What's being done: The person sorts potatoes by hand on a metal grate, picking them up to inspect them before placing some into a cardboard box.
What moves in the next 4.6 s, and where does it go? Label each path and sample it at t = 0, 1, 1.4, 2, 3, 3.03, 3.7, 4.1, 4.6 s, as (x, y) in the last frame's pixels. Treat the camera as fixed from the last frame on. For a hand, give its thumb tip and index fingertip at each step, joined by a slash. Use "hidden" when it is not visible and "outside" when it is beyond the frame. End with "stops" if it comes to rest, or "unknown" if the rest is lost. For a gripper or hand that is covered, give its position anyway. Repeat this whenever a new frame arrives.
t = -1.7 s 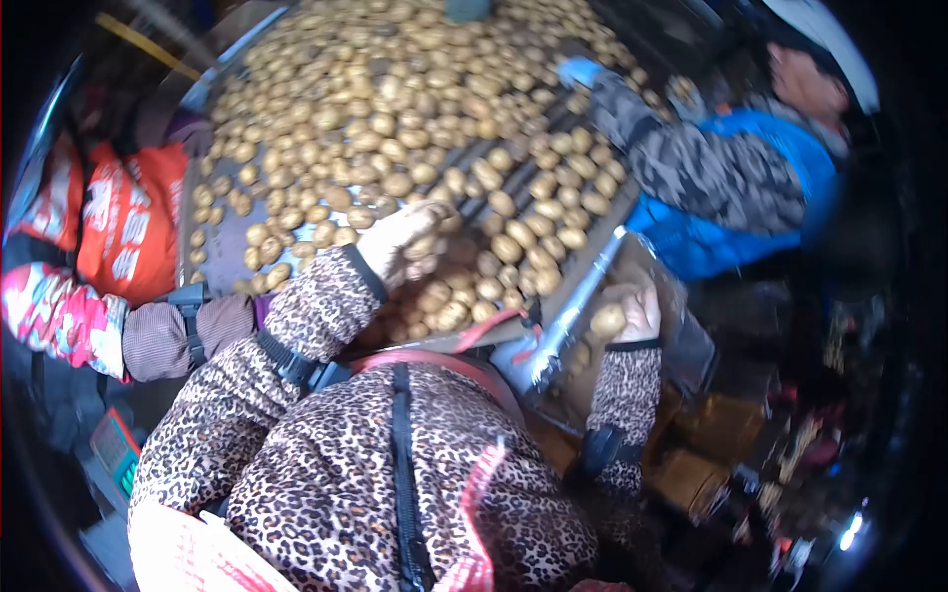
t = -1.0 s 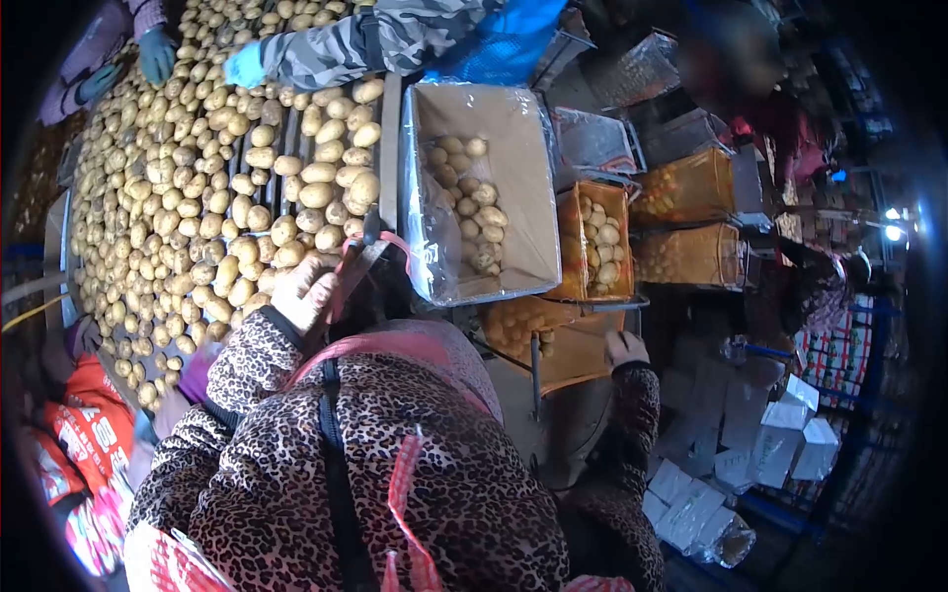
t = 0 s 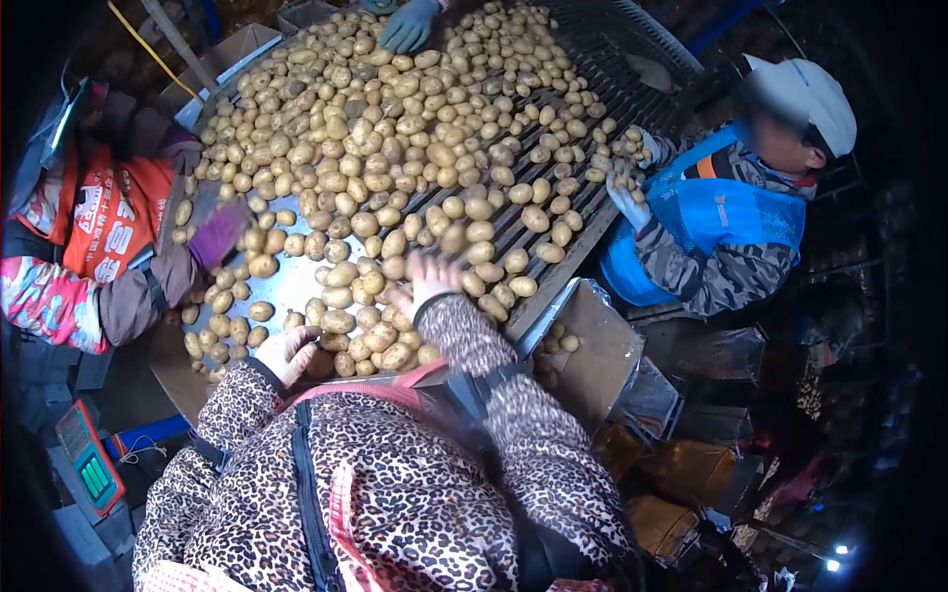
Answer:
oval yellow potato: hidden (450, 291) (562, 368) hidden hidden hidden hidden hidden hidden
left hand: (312, 350)/(317, 334) (345, 348)/(352, 327) (321, 317)/(329, 280) (357, 381)/(377, 353) (418, 362)/(435, 342) (409, 358)/(425, 335) (270, 391)/(264, 367) (324, 381)/(321, 352) (290, 250)/(281, 216)
right hand: (395, 287)/(417, 255) (459, 265)/(436, 264) (557, 345)/(556, 343) (468, 330)/(483, 268) (459, 325)/(451, 253) (452, 324)/(439, 252) (366, 356)/(342, 331) (410, 291)/(387, 263) (389, 369)/(374, 332)

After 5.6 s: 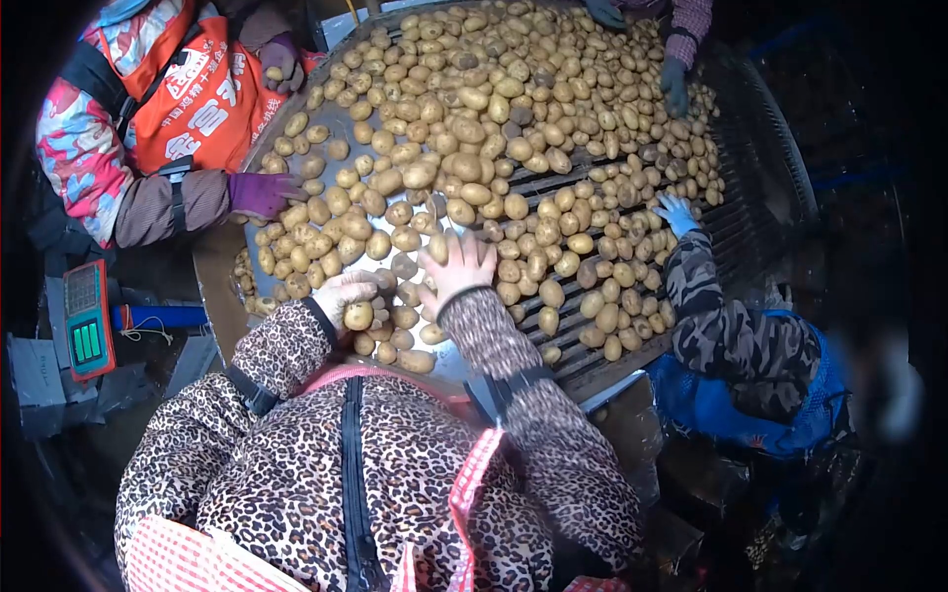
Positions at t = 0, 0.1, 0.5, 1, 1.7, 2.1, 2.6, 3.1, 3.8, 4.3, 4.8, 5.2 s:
small round potato: (357, 315) (351, 322) (344, 349) (328, 348) hidden hidden hidden hidden hidden hidden hidden hidden
pair of oblong speckled potatoes: hidden hidden hidden hidden hidden hidden hidden hidden hidden hidden (578, 297) (522, 420)
round yellow potato: hidden hidden hidden hidden hidden hidden hidden hidden hidden hidden (330, 361) (500, 384)
left hand: (372, 291)/(386, 281) (366, 296)/(379, 285) (362, 333)/(369, 320) (344, 325)/(349, 314) (407, 212)/(404, 207) (290, 354)/(285, 354) (272, 403)/(264, 375) (330, 391)/(330, 358) (347, 368)/(343, 341) (338, 368)/(335, 339) (327, 320)/(354, 319) (510, 351)/(532, 350)
right hand: (421, 292)/(425, 249) (431, 344)/(429, 302) (501, 168)/(526, 149) (413, 261)/(421, 216) (496, 394)/(504, 370) (570, 268)/(594, 253) (411, 356)/(416, 308) (432, 255)/(434, 219) (607, 276)/(631, 257) (562, 200)/(578, 195) (607, 269)/(563, 257) (574, 408)/(526, 384)

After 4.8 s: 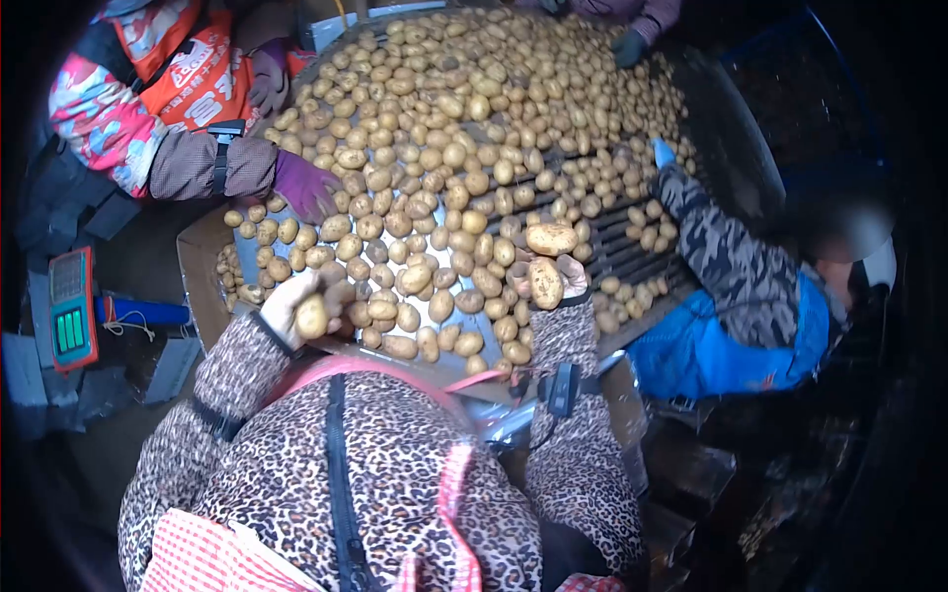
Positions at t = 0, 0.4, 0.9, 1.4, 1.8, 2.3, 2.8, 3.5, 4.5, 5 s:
pair of oblong speckled potatoes: (548, 262) (502, 378) (541, 460) hidden hidden hidden hidden hidden hidden hidden
round yellow potato: (311, 317) (481, 334) hidden hidden hidden hidden hidden hidden hidden hidden
oblong brownish potato: hidden hidden hidden hidden hidden (555, 304) (523, 341) (517, 340) (476, 584) hidden
small pale potatoes: hidden hidden hidden hidden hidden hidden hidden (468, 334) (500, 476) (496, 519)
left hand: (311, 273)/(336, 276) (490, 295)/(509, 302) (406, 321)/(416, 317) (344, 335)/(353, 330) (357, 346)/(361, 342) (333, 350)/(338, 346) (456, 271)/(458, 261) (493, 305)/(498, 315) (501, 491)/(515, 483) (507, 445)/(522, 422)
right hand: (574, 234)/(532, 227) (554, 360)/(505, 337) (584, 447)/(614, 444) (454, 253)/(491, 229) (433, 286)/(438, 272) (546, 276)/(544, 272) (532, 310)/(521, 296) (567, 320)/(555, 304) (482, 583)/(476, 555) (527, 522)/(523, 517)

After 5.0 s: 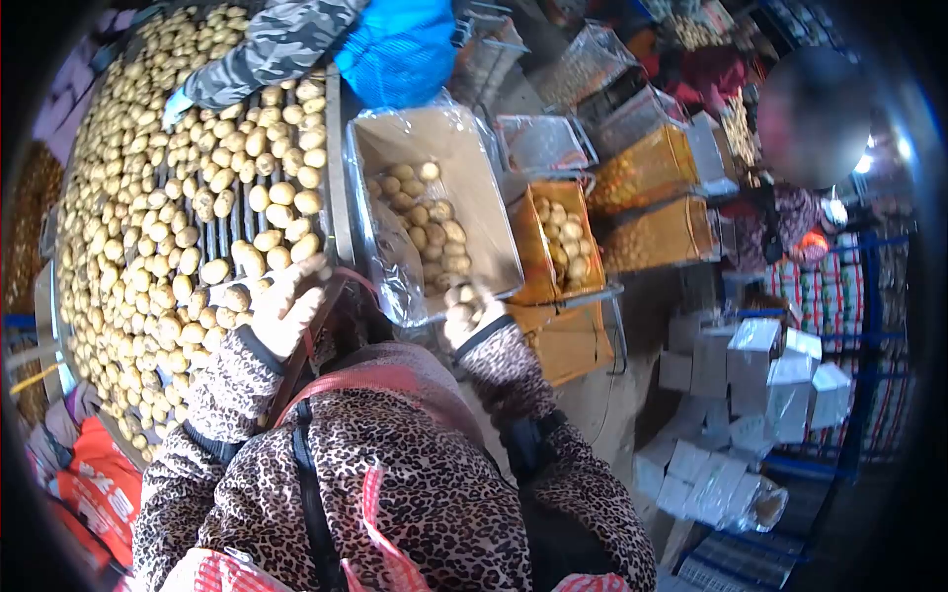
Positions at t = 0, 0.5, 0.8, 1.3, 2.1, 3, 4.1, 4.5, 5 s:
handful of small potatoes: hidden hidden hidden hidden hidden hidden (263, 223) (405, 256) (531, 268)
left hand: (322, 297)/(323, 263) (252, 372)/(252, 357) (247, 416)/(243, 402) (253, 433)/(249, 423) (265, 400)/(235, 381) (264, 398)/(231, 375) (269, 396)/(237, 377) (271, 398)/(244, 377) (273, 402)/(244, 385)
right hand: (483, 269)/(470, 275) (308, 190)/(305, 163) (228, 255)/(226, 221) (199, 282)/(185, 249) (204, 171)/(211, 165) (227, 149)/(241, 140) (252, 177)/(235, 219) (397, 226)/(390, 241) (539, 227)/(533, 228)

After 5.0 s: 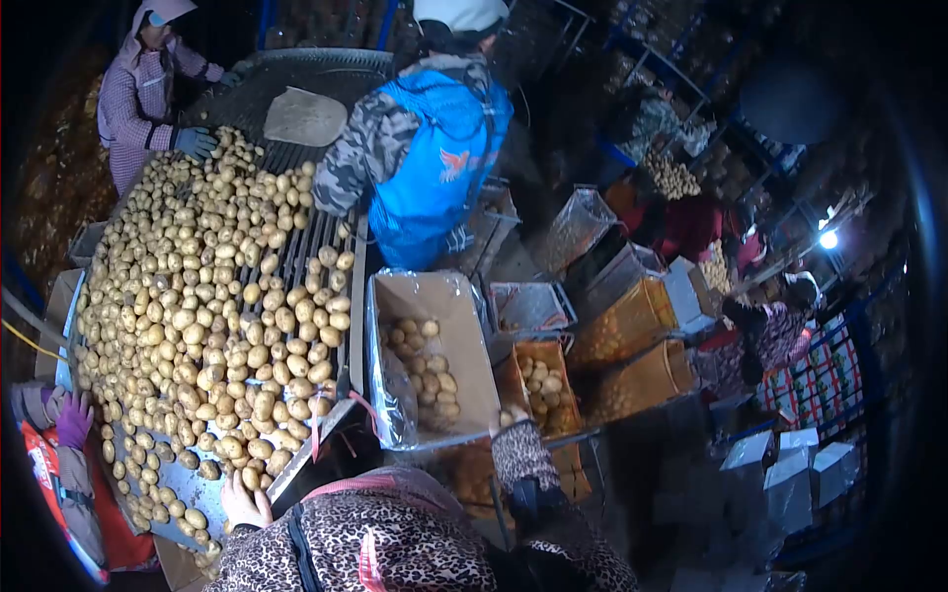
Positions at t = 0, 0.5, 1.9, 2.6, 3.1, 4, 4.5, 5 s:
left hand: (257, 494)/(233, 471) (258, 497)/(234, 475) (234, 508)/(204, 488) (201, 449)/(178, 425) (208, 417)/(190, 395) (225, 456)/(208, 436) (219, 465)/(203, 441) (177, 285)/(164, 261)
right hand: (516, 383)/(510, 384) (457, 301)/(456, 297) (279, 427)/(282, 402) (283, 427)/(278, 401) (280, 426)/(280, 402) (278, 423)/(272, 401) (240, 438)/(227, 418) (275, 432)/(262, 405)

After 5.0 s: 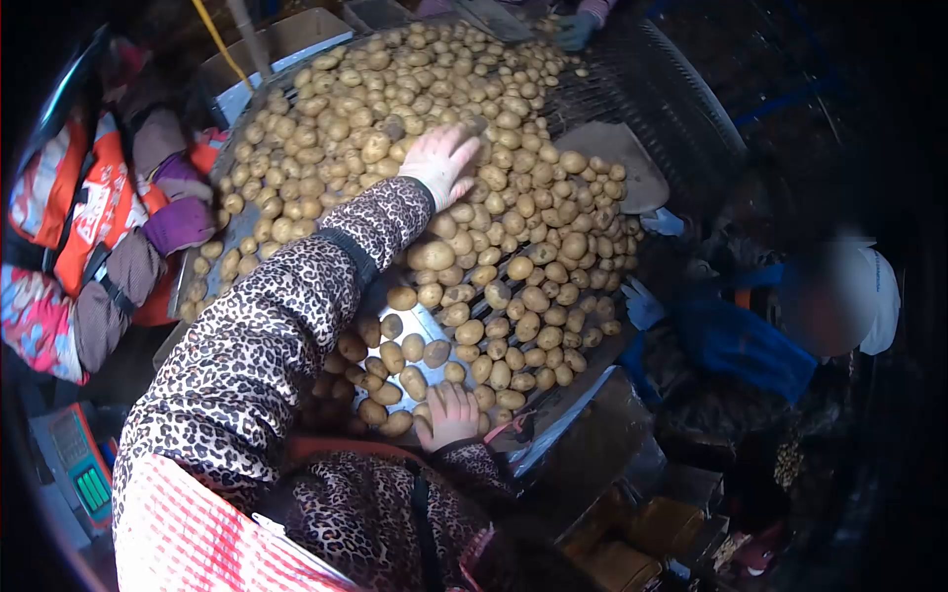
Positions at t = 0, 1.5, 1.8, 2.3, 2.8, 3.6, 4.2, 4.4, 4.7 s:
large dirt-covered potato: hidden hidden (525, 424) (471, 438) (471, 412) (483, 407) (493, 403) (466, 414) (459, 420)
left hand: (466, 182)/(478, 142) (434, 416)/(434, 402) (459, 455)/(464, 428) (480, 458)/(465, 429) (434, 406)/(435, 385) (469, 423)/(459, 404) (457, 431)/(475, 388) (462, 448)/(480, 407) (461, 459)/(464, 423)
right hand: (419, 418)/(432, 388) (457, 399)/(441, 398) (558, 428)/(528, 398) (504, 417)/(467, 394) (497, 397)/(456, 382) (486, 424)/(481, 415) (503, 399)/(475, 404) (478, 396)/(450, 399) (467, 396)/(438, 401)

